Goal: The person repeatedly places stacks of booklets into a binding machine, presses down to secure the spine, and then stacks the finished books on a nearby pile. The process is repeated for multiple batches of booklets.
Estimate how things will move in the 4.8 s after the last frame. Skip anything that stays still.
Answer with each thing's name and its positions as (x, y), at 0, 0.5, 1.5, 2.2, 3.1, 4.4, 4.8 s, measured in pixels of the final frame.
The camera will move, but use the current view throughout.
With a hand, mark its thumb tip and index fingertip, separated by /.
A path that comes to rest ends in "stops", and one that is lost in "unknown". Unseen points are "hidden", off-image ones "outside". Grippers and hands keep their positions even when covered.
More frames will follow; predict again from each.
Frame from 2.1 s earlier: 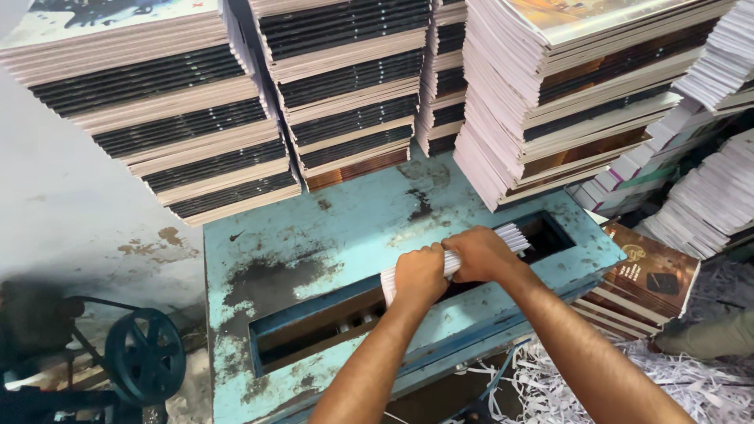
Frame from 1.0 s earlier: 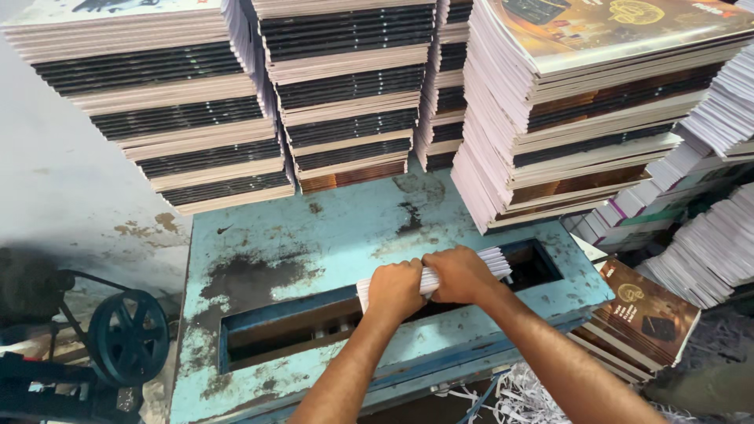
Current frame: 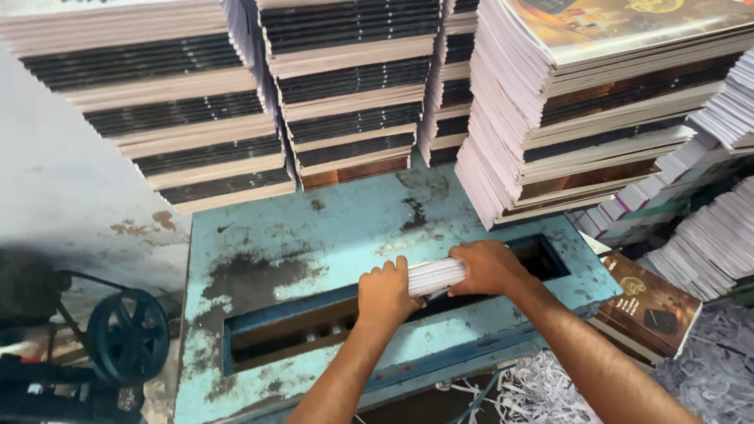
left hand: (420, 306)/(402, 272) (422, 304)/(401, 278) (424, 306)/(401, 279) (425, 305)/(403, 279) (425, 307)/(402, 281) (422, 310)/(403, 283) (401, 282)/(380, 257)
right hand: (452, 294)/(456, 263) (452, 296)/(454, 263) (454, 295)/(454, 265) (453, 297)/(453, 265) (454, 298)/(452, 266) (449, 294)/(429, 276) (452, 283)/(428, 262)

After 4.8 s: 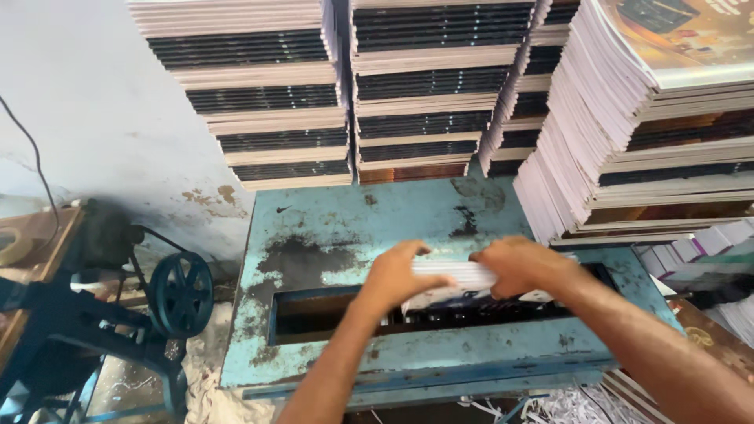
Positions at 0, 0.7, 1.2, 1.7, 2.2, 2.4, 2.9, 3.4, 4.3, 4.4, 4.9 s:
stack of blue-and-white booklets: (474, 280) (456, 235) (465, 218) (466, 216) (453, 210) stops
stack of blue-and-white booklets: (226, 9) (226, 9) (226, 9) (226, 9) (226, 9) (226, 9) (226, 9) outside outside outside outside
left hand: (448, 283)/(428, 256) (376, 247)/(398, 265) (363, 230)/(376, 242) (345, 237)/(356, 248) (260, 195)/(270, 200) (213, 150)/(223, 153) (151, 56)/(162, 41) (147, 49)/(160, 45) (184, 32)/(181, 9) (179, 38)/(172, 15) (155, 32)/outside
right hand: (499, 293)/(477, 268) (484, 235)/(481, 230) (468, 225)/(469, 227) (472, 219)/(470, 225) (452, 200)/(482, 213) (403, 153)/(464, 144) (254, 49)/outside (277, 39)/outside (274, 35)/outside (266, 36)/outside (257, 32)/outside

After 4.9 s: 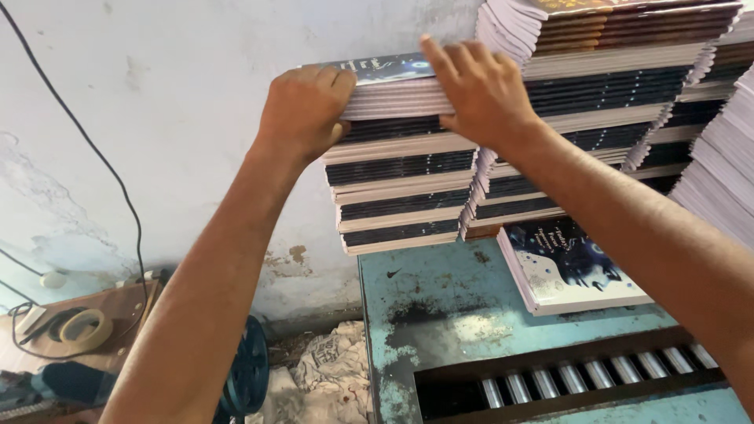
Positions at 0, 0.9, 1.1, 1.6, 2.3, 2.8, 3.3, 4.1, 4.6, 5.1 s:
stack of blue-and-white booklets: (386, 88) (482, 95) (525, 105) (662, 274) (670, 370) (650, 365) (638, 369) (648, 359) (651, 367) (650, 368)
left hand: (345, 126)/(346, 85) (413, 110)/(437, 96) (461, 138)/(496, 116) (638, 302)/(646, 278) (646, 385)/(634, 353) (645, 417)/(614, 324) (647, 398)/(619, 341) (655, 388)/(639, 357) (654, 391)/(634, 359) (650, 391)/(633, 361)
right hand: (440, 118)/(431, 48) (550, 113)/(548, 57) (613, 136)/(618, 60) outside/(728, 227) (737, 380)/(692, 331) (689, 396)/(660, 324) (685, 391)/(676, 354) (693, 385)/(679, 342) outside outside

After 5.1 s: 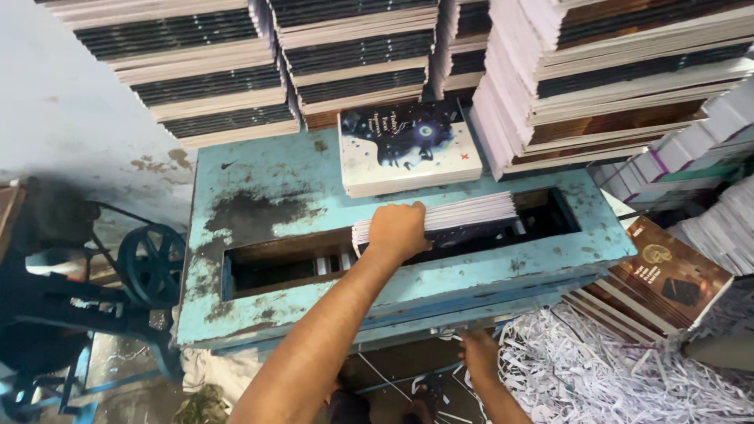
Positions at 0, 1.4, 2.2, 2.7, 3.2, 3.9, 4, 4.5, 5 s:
right hand: (464, 330)/(465, 335) (443, 339)/(435, 339) (448, 241)/(440, 195) (438, 240)/(437, 197) (437, 242)/(446, 210) stops

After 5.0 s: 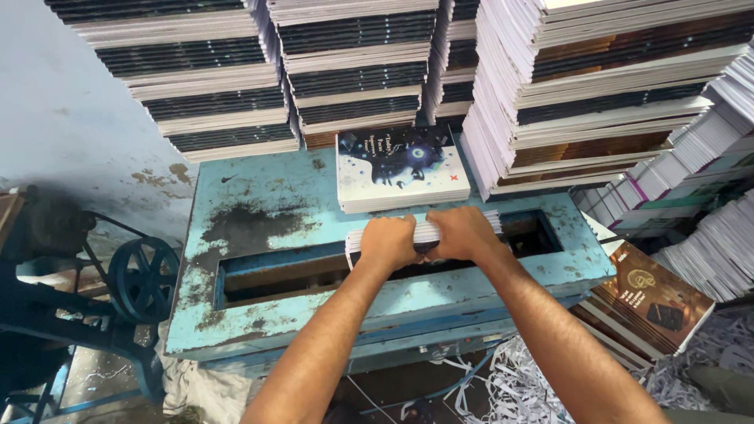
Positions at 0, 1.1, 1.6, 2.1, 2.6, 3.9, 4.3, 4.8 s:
left hand: (420, 260)/(406, 232) (423, 262)/(410, 187) (421, 260)/(406, 233) (421, 261)/(406, 233) (419, 260)/(404, 233) (423, 260)/(407, 228) (432, 245)/(412, 228) (432, 246)/(413, 227)

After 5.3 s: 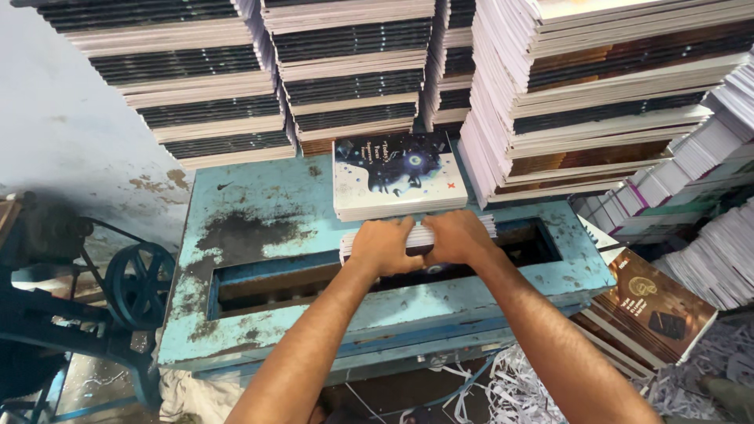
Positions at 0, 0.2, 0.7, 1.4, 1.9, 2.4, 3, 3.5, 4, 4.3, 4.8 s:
stack of blue-and-white booklets: (418, 241) (419, 240) (419, 241) (420, 241) (421, 242) (420, 244) (419, 247) (408, 298) (381, 299) (366, 275) (377, 208)
left hand: (423, 262)/(407, 229) (419, 268)/(409, 223) (419, 269)/(407, 228) (417, 267)/(406, 235) (419, 267)/(409, 228) (420, 269)/(404, 239) (413, 266)/(398, 239) (377, 290)/(374, 276) (341, 290)/(349, 285) (303, 247)/(288, 210) (260, 199)/(303, 215)
right hand: (424, 262)/(431, 233) (425, 264)/(433, 233) (423, 268)/(434, 233) (424, 267)/(434, 236) (425, 266)/(435, 236) (422, 267)/(434, 237) (424, 276)/(436, 237) (409, 235)/(417, 243) (406, 247)/(388, 266) (406, 241)/(386, 253) (422, 204)/(401, 206)

